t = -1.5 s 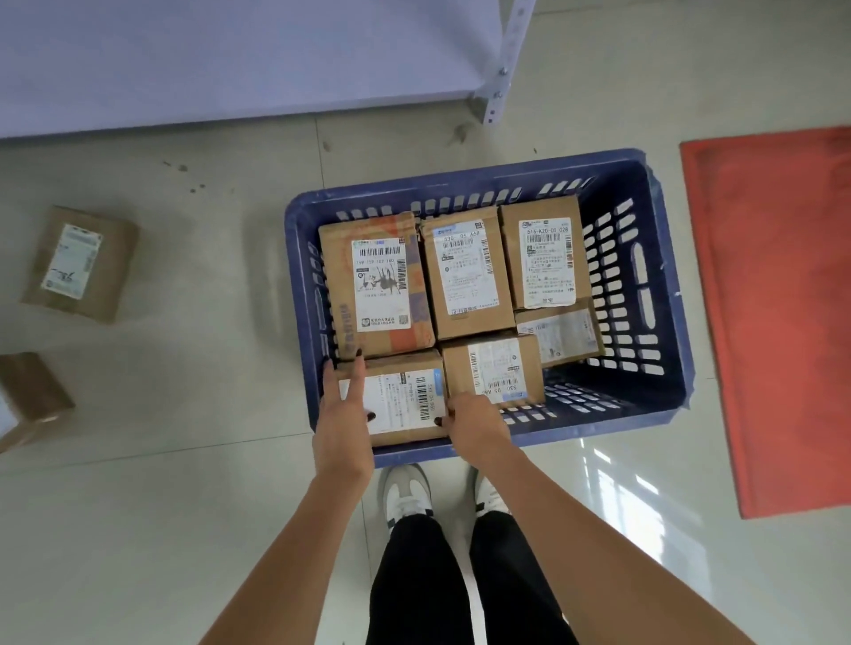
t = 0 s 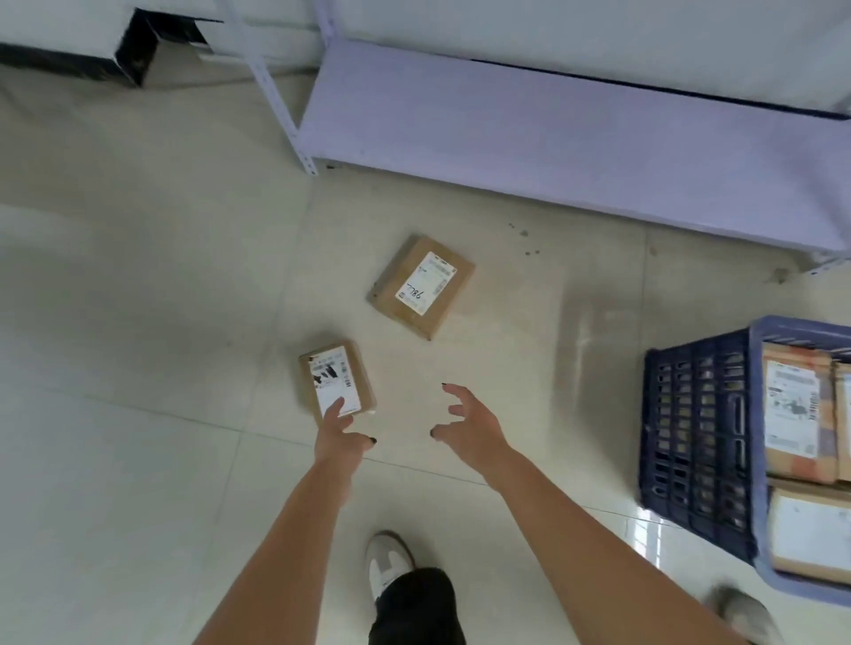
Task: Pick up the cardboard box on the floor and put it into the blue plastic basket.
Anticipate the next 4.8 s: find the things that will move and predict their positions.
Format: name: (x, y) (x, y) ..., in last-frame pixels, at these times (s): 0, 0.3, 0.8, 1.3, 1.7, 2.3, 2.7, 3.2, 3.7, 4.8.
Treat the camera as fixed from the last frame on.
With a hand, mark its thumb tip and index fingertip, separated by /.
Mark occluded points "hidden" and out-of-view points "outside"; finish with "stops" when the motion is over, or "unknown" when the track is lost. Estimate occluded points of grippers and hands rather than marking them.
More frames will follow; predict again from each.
small cardboard box with black-marked label: (336, 380) (336, 380) (342, 381) (359, 395) (483, 363) outside outside outside outside outside
left hand: (367, 442)/(342, 399) (313, 440)/(288, 407) (339, 408)/(345, 416) (350, 419)/(343, 409) (489, 407)/(452, 368) outside outside outside outside outside
right hand: (431, 427)/(440, 382) (360, 426)/(375, 393) (338, 374)/(342, 333) (379, 411)/(395, 373) (534, 398)/(557, 353) outside outside outside outside outside

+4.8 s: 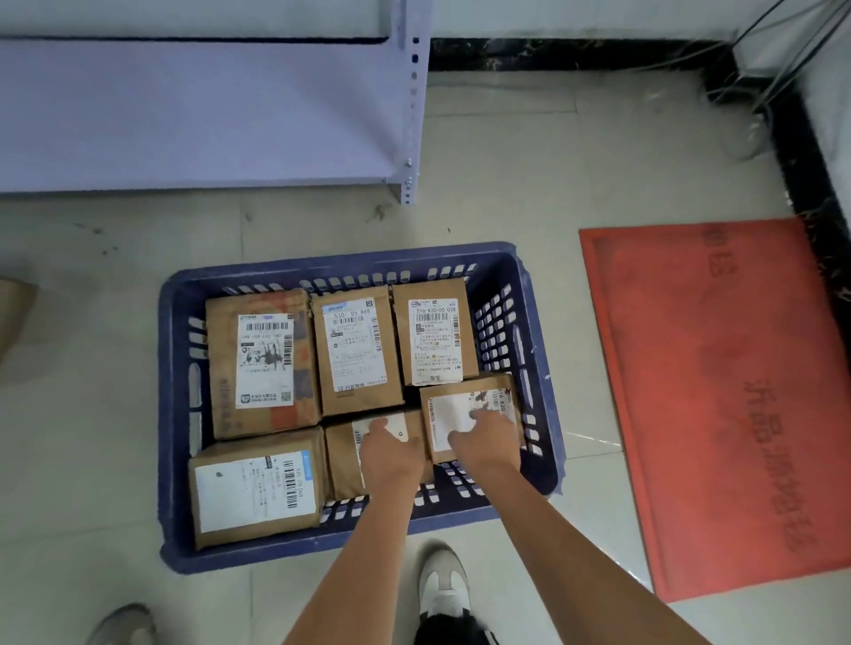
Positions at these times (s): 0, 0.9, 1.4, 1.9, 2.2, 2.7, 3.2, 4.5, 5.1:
flat cardboard box marked 7786: (12, 314) (12, 314) outside outside outside (93, 308) (296, 326) (292, 339) (288, 338)
left hand: (411, 436)/(383, 417) outside outside outside outside outside (201, 367)/(179, 323) (216, 363)/(182, 330) (225, 379)/(209, 342)
right hand: (457, 435)/(469, 415) outside outside outside outside (63, 365)/(96, 339) (324, 367)/(346, 336) (312, 385)/(352, 339) (315, 398)/(353, 348)

